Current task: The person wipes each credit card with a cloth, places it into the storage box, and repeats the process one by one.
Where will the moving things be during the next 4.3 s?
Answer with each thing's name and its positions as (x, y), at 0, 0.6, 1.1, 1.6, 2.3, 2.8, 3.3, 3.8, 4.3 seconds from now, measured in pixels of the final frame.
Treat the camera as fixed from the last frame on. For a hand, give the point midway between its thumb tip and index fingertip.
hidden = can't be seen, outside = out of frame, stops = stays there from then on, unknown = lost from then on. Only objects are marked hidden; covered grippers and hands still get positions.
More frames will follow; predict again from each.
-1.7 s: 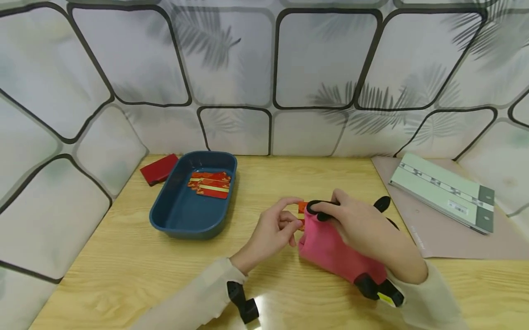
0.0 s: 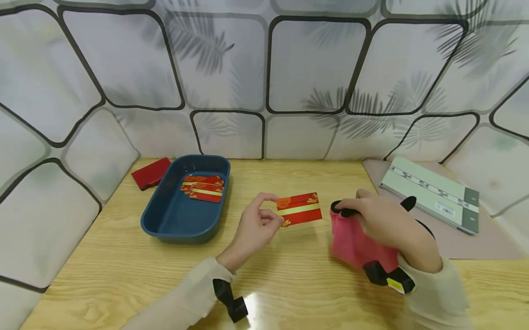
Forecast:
red card with gold stripe: (299, 209) (302, 212) (308, 209) (303, 212) (302, 215) (299, 211) (305, 210) (306, 215) (306, 219)
pink cloth with black trim: (360, 242) (338, 250) (328, 255) (329, 256) (348, 249) (356, 247) (335, 252) (332, 252) (346, 250)
left hand: (283, 209) (289, 210) (293, 211) (294, 213) (287, 212) (284, 209) (296, 213) (297, 221) (293, 220)
right hand: (343, 211) (317, 219) (306, 223) (312, 219) (328, 212) (334, 216) (314, 220) (311, 219) (327, 212)

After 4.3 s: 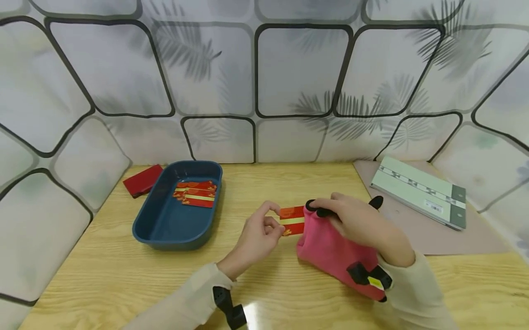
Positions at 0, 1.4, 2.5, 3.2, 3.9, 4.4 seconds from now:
red card with gold stripe: (297, 220) (296, 213) (290, 225) (244, 179) (190, 186) (196, 193)
pink cloth with black trim: (336, 249) (326, 250) (340, 244) (328, 244) (322, 242) (331, 256)
left hand: (284, 222) (290, 218) (271, 223) (225, 181) (174, 182) (180, 189)
right hand: (316, 212) (308, 219) (323, 205) (310, 203) (309, 196) (305, 212)

